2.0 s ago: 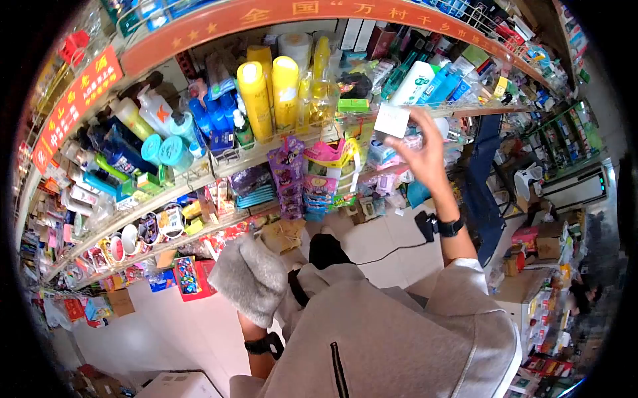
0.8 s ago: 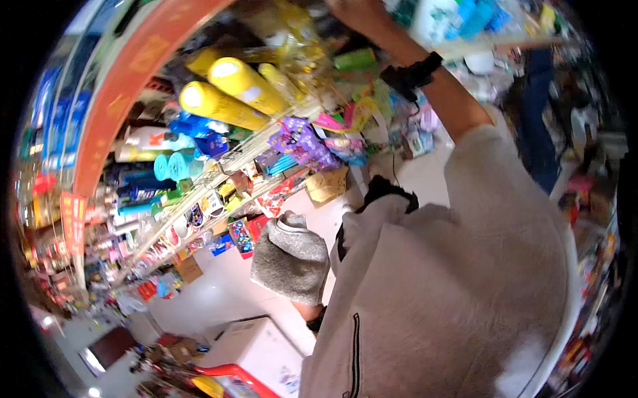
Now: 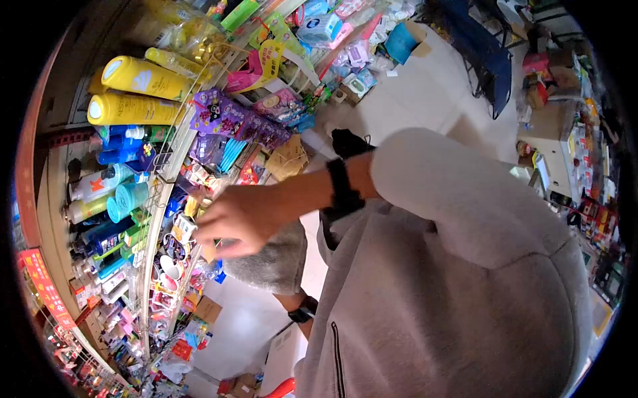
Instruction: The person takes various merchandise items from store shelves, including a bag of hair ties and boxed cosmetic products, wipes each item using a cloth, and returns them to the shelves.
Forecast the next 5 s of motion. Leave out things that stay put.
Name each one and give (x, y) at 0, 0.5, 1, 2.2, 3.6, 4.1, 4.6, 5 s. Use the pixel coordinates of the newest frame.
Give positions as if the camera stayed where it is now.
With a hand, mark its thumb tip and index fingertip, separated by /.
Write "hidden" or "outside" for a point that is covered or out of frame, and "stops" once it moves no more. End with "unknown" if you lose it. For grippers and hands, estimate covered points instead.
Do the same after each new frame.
gray fluffy cloth: (269, 259) (274, 206) (367, 126) (347, 190) (335, 185) (303, 214) (275, 307) (277, 329)
left hand: (253, 239)/(244, 229) (302, 225)/(284, 213) (299, 190)/(331, 159) (316, 184)/(321, 170) (318, 266)/(309, 266) (295, 282)/(294, 281) (285, 303)/(280, 299) (291, 330)/(288, 323)
right hand: (230, 253)/(210, 244) (317, 219)/(293, 214) (385, 70)/(372, 81) (384, 190)/(355, 172) (353, 70)/(341, 67) (317, 106)/(313, 101) (291, 302)/(281, 300) (293, 323)/(280, 328)

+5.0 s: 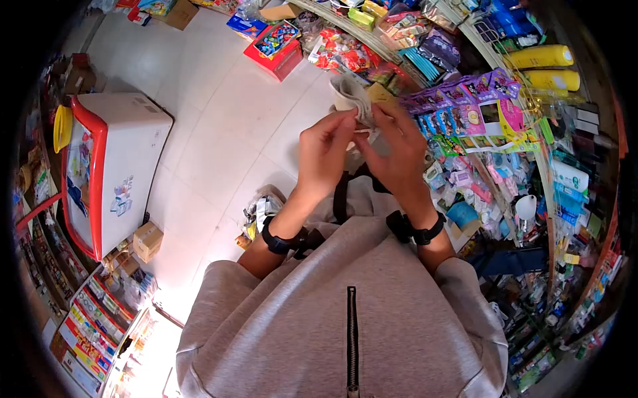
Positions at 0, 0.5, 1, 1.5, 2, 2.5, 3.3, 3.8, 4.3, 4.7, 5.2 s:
gray fluffy cloth: (353, 99) (331, 108) (361, 69) (397, 44) (393, 14) (382, 8) (339, 19) (313, 12) outside outside (238, 1)
left hand: (355, 122)/(359, 117) (299, 115)/(300, 97) (326, 84)/(323, 71) (353, 49)/(348, 39) (359, 17)/(356, 8) (335, 19)/(340, 1) (294, 46)/(286, 37) (272, 39)/(264, 29) outside outside outside
right hand: (370, 128)/(374, 108) (367, 109)/(360, 91) (399, 68)/(392, 49) (432, 41)/(431, 29) (423, 17)/(418, 7) outside (373, 1)/outside outside outside (347, 21)/outside (336, 33)/(328, 24)

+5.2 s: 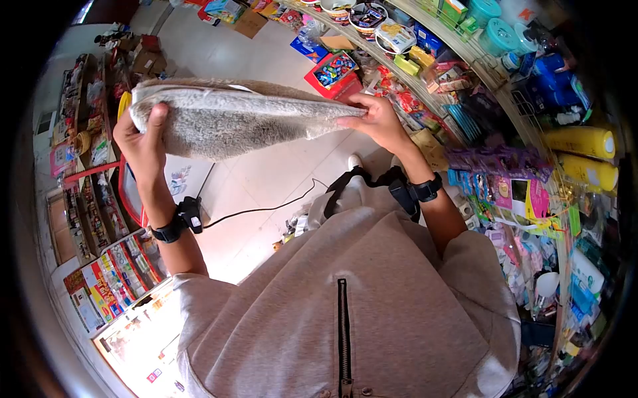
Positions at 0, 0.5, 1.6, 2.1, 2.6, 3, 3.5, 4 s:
gray fluffy cloth: (237, 117) (229, 135) (208, 132) (215, 137) (235, 170) (253, 156) (268, 137) (265, 108)
left hand: (161, 103)/(161, 95) (150, 109)/(161, 99) (109, 133)/(105, 113) (119, 116)/(138, 101) (146, 186)/(142, 158) (174, 196)/(163, 180) (194, 155)/(197, 150) (215, 124)/(222, 118)
right hand: (340, 123)/(336, 108) (329, 102)/(321, 97) (318, 127)/(304, 127) (318, 147)/(307, 127) (329, 124)/(320, 112) (355, 121)/(349, 102) (353, 85)/(354, 74) (293, 33)/(295, 19)

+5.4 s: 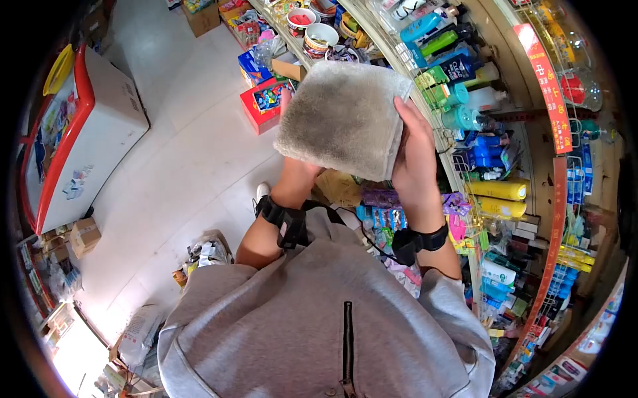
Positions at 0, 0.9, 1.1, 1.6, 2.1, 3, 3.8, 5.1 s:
gray fluffy cloth: (342, 119) (353, 145) (352, 155) (357, 149) (327, 130) (322, 108) (338, 117) (334, 120)
left hand: (283, 95)/(328, 84) (315, 125)/(347, 120) (340, 155)/(348, 146) (342, 152)/(336, 144) (314, 132)/(314, 128) (298, 93)/(327, 91) (318, 95)/(343, 94) (311, 128)/(318, 121)
right hand: (402, 97)/(386, 88) (384, 152)/(367, 147) (374, 158)/(366, 150) (384, 157)/(389, 150) (360, 139)/(367, 142) (356, 105)/(366, 103) (376, 105)/(375, 93) (351, 154)/(356, 141)

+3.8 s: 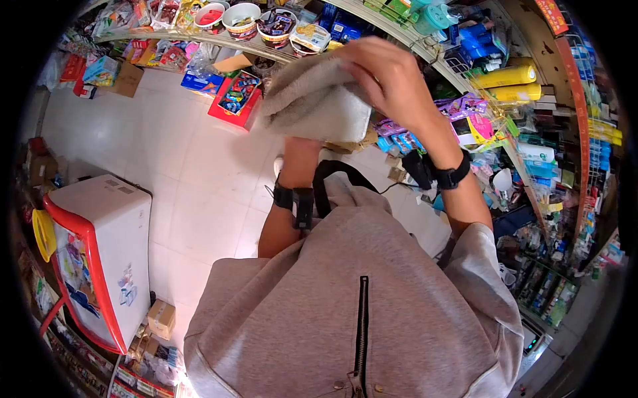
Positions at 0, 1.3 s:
left hand: (280, 85)/(304, 66) (297, 126)/(298, 110)
right hand: (352, 71)/(342, 59) (353, 128)/(348, 107)

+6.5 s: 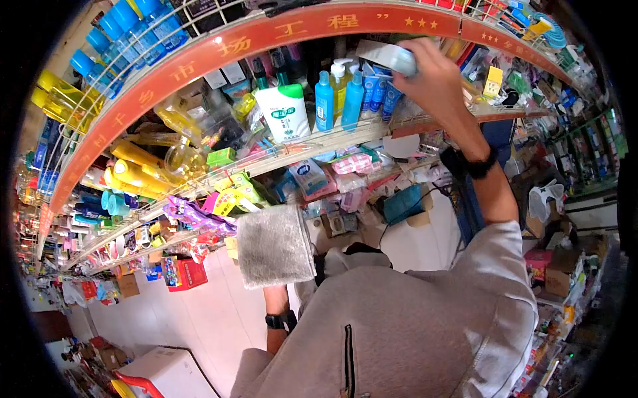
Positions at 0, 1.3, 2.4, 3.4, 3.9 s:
gray fluffy cloth: hidden (319, 161) (354, 152) (274, 214) (247, 223)
long white and light-blue cosmetic box: (387, 57) (377, 162) (404, 153) (318, 191) (271, 251)
slim light-blue bottle: (352, 101) (326, 116) (359, 90) (353, 98) (353, 98)
right hand: (401, 72)/(404, 47) (393, 167)/(406, 144) (420, 151)/(431, 130) (318, 191)/(322, 169) (270, 251)/(268, 229)

